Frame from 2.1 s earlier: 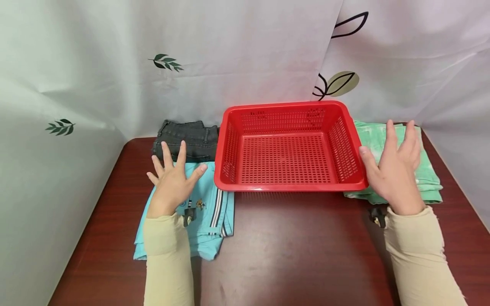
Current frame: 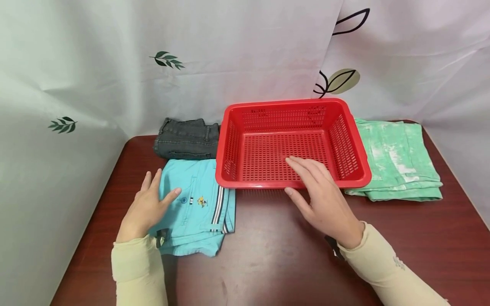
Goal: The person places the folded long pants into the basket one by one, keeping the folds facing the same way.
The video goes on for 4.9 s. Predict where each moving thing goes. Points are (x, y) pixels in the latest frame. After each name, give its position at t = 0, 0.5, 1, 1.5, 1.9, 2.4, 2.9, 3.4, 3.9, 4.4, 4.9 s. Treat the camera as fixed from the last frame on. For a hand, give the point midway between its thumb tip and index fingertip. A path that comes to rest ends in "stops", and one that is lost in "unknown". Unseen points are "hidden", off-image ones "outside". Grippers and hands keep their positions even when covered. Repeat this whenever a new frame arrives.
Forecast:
left hand: (163, 180) (157, 187) (154, 192) (155, 193) (155, 193) (155, 194) (155, 193) (151, 194) (147, 199) (144, 202) (142, 205)
right hand: (283, 177) (264, 197) (247, 211) (235, 214) (226, 212) (226, 204) (217, 205) (208, 203) (211, 202) (212, 204) (208, 207)

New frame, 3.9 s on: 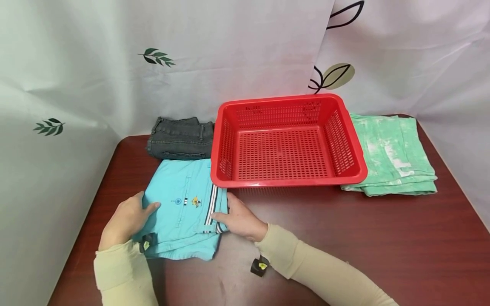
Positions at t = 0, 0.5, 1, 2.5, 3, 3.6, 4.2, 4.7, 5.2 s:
folded light blue pants: (183, 207) (183, 208) (180, 211) (174, 213) (170, 215) (166, 216) (168, 213) (175, 206) (183, 196)
left hand: (142, 201) (138, 204) (136, 207) (126, 214) (121, 215) (118, 217) (118, 213) (125, 207) (133, 198)
right hand: (207, 202) (208, 204) (204, 207) (203, 198) (198, 202) (196, 203) (199, 199) (205, 191) (211, 183)

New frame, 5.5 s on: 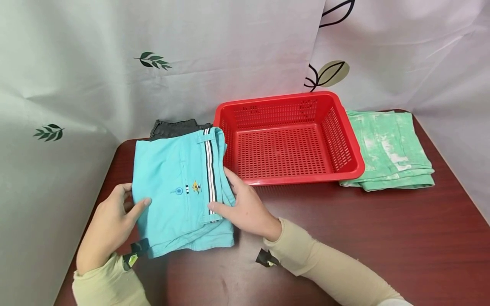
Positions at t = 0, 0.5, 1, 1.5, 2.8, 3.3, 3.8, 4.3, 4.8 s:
folded light blue pants: (184, 193) (190, 185) (195, 177) (200, 169) (213, 159) (219, 154) (225, 149) (231, 142) (240, 135)
left hand: (136, 195) (140, 188) (142, 181) (151, 178) (163, 168) (170, 162) (177, 154) (183, 147) (192, 140)
right hand: (208, 183) (219, 173) (227, 164) (235, 157) (249, 145) (255, 141) (263, 137) (273, 130) (282, 122)

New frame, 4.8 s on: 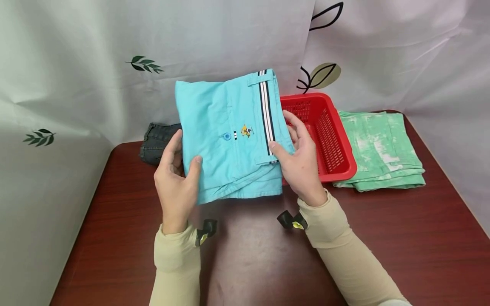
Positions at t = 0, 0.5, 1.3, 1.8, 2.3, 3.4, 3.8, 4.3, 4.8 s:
folded light blue pants: (232, 138) (239, 136) (248, 134) (253, 131) (255, 132) (256, 135) (256, 136) stops
left hand: (184, 143) (192, 139) (201, 136) (207, 133) (213, 132) (220, 132) (219, 133) (220, 135) (221, 137)
right hand: (274, 124) (278, 120) (279, 125) (284, 123) (284, 125) (282, 130) (280, 132) (281, 135) (280, 137)

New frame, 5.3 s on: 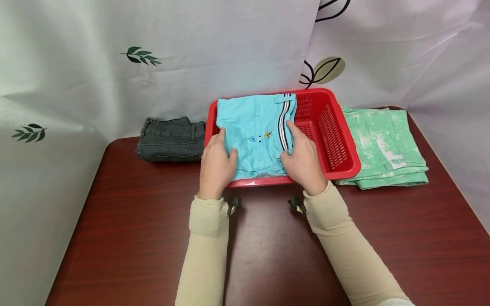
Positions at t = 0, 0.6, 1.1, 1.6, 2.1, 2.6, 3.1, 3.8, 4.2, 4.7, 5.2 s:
left hand: (225, 136) (229, 140) (230, 141) (229, 144) (229, 143) (235, 147) (235, 148) (236, 153) (237, 151) (240, 144) (245, 143)

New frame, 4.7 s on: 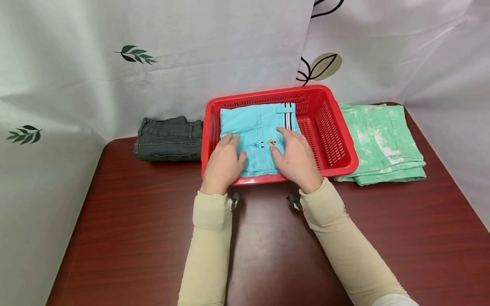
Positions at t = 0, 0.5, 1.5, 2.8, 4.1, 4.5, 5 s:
left hand: (238, 142) (242, 141) (263, 144) (309, 159) (363, 200) (367, 201) (366, 195)
right hand: (271, 136) (276, 132) (295, 126) (369, 117) (388, 116) (385, 111) (373, 110)

